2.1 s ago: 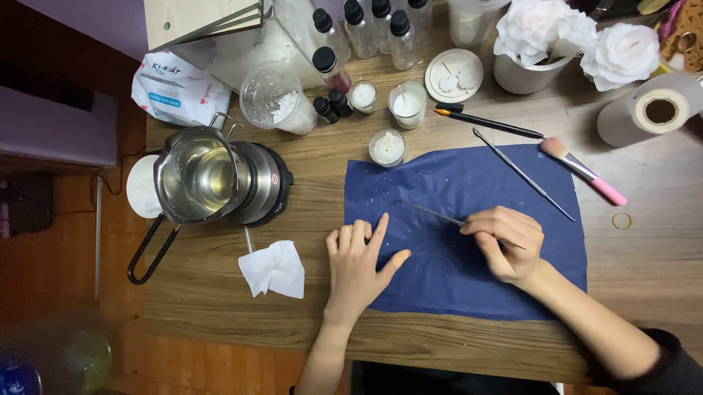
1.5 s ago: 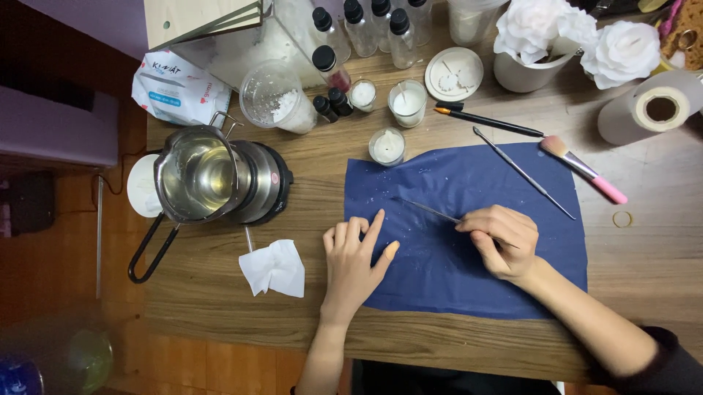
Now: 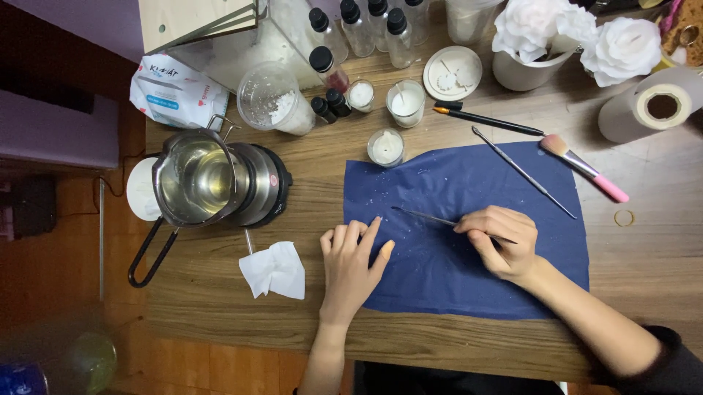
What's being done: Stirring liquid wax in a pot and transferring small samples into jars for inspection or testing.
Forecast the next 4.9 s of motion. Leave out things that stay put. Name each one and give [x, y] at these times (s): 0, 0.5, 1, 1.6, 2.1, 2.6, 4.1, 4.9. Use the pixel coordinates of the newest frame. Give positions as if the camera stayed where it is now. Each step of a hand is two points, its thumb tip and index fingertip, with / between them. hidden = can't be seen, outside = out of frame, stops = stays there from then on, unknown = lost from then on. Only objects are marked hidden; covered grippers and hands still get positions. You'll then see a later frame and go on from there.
thin metal spatula: [453, 224] [442, 226] [441, 221] [443, 222] [440, 227] [444, 236] [439, 234] [447, 234]
right hand: [469, 230]/[454, 231] [461, 231]/[445, 232] [463, 220]/[448, 227] [464, 219]/[449, 227] [459, 228]/[442, 234] [460, 241]/[444, 245] [457, 240]/[442, 245] [461, 235]/[445, 240]

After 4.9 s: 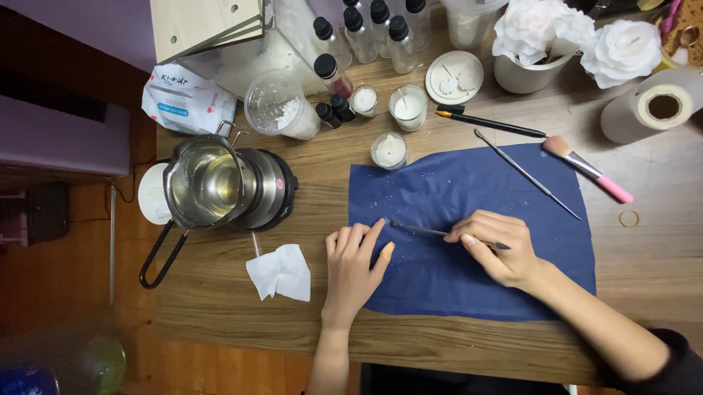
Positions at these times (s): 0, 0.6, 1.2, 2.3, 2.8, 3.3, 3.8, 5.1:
thin metal spatula: [448, 235] [470, 207] [477, 209] [233, 160] [221, 163] [201, 179] [194, 191] [196, 198]
left hand: [393, 245]/[385, 224] [394, 247]/[382, 219] [401, 254]/[400, 231] [287, 259]/[301, 268] [283, 264]/[301, 261] [357, 221]/[347, 235] [355, 214]/[348, 227] [351, 212]/[344, 227]
right hand: [462, 235]/[447, 241] [507, 187]/[480, 202] [523, 186]/[490, 200] [248, 142]/[239, 158] [237, 144]/[231, 162] [202, 171]/[201, 177] [206, 196]/[205, 189] [219, 207]/[213, 197]

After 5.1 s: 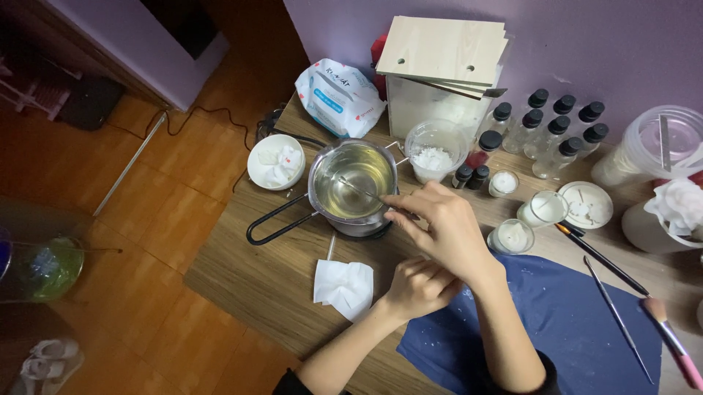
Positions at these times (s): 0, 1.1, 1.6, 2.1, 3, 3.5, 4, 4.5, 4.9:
thin metal spatula: [371, 196] [377, 199] [377, 199] [382, 198] [392, 186] [394, 186] [388, 198] [394, 190] [389, 196]
left hand: [463, 272]/[449, 282] [472, 283]/[451, 288] [471, 284]/[455, 287] [475, 288]/[454, 293] [479, 295]/[447, 299] stops
right hand: [388, 214]/[384, 202] [421, 229]/[407, 198] [428, 227]/[421, 200] [396, 214]/[388, 209] [413, 197]/[407, 199] [413, 198]/[407, 199] [401, 207]/[394, 207] [417, 205]/[403, 205] [410, 209]/[397, 208]

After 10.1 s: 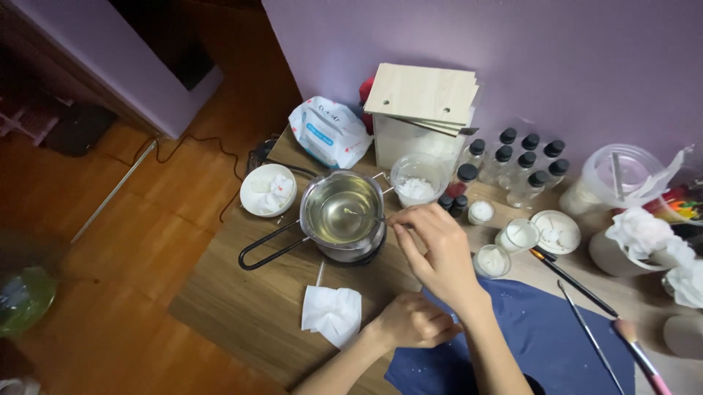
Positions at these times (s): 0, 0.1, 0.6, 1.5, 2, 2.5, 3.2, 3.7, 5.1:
thin wooden board with a hole: [422, 92] [422, 92] [422, 92] [422, 92] [422, 92] [422, 92] [422, 92] [415, 92] [392, 349]
left hand: [461, 322]/[434, 326] [459, 320]/[434, 326] [463, 323]/[435, 325] [460, 320]/[435, 325] [461, 322]/[437, 325] [464, 323]/[435, 325] [468, 324]/[436, 331] [460, 327]/[457, 288] [362, 343]/[368, 325]
right hand: [397, 226]/[389, 227] [393, 227]/[386, 225] [398, 229]/[392, 231] [391, 227]/[382, 224] [392, 228]/[382, 224] [391, 225]/[384, 224] [438, 137]/[449, 115] [405, 126]/[415, 61] [429, 365]/[389, 319]

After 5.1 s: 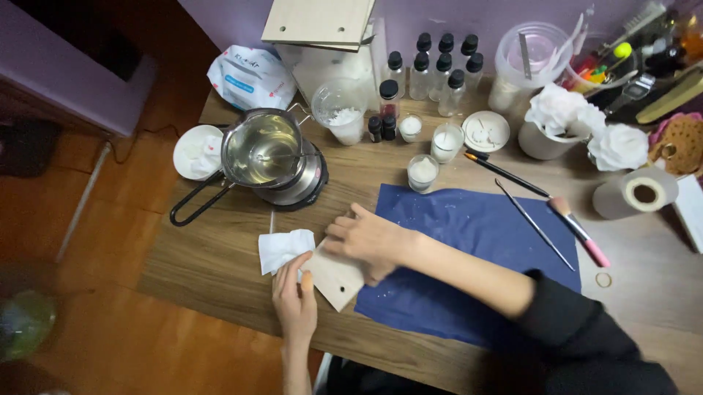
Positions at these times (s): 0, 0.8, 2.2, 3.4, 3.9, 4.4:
thin wooden board with a hole: [338, 272] [339, 239] [337, 237] [324, 230] stops
glass jar of cream-white wax: [422, 172] [422, 172] [422, 106] [418, 98] stops
glass jar of white wax with a wick: [446, 143] [446, 143] [446, 143] [415, 337] [416, 329] [418, 317]
left hand: [304, 271]/[310, 256] [372, 279]/[367, 259] [360, 283]/[360, 270] [370, 207]/[386, 203] [381, 214]/[394, 210] [375, 213]/[389, 215]
right hand: [377, 279]/[331, 247] [412, 195]/[432, 152] [432, 113]/[432, 104] [500, 315]/[496, 302] unknown

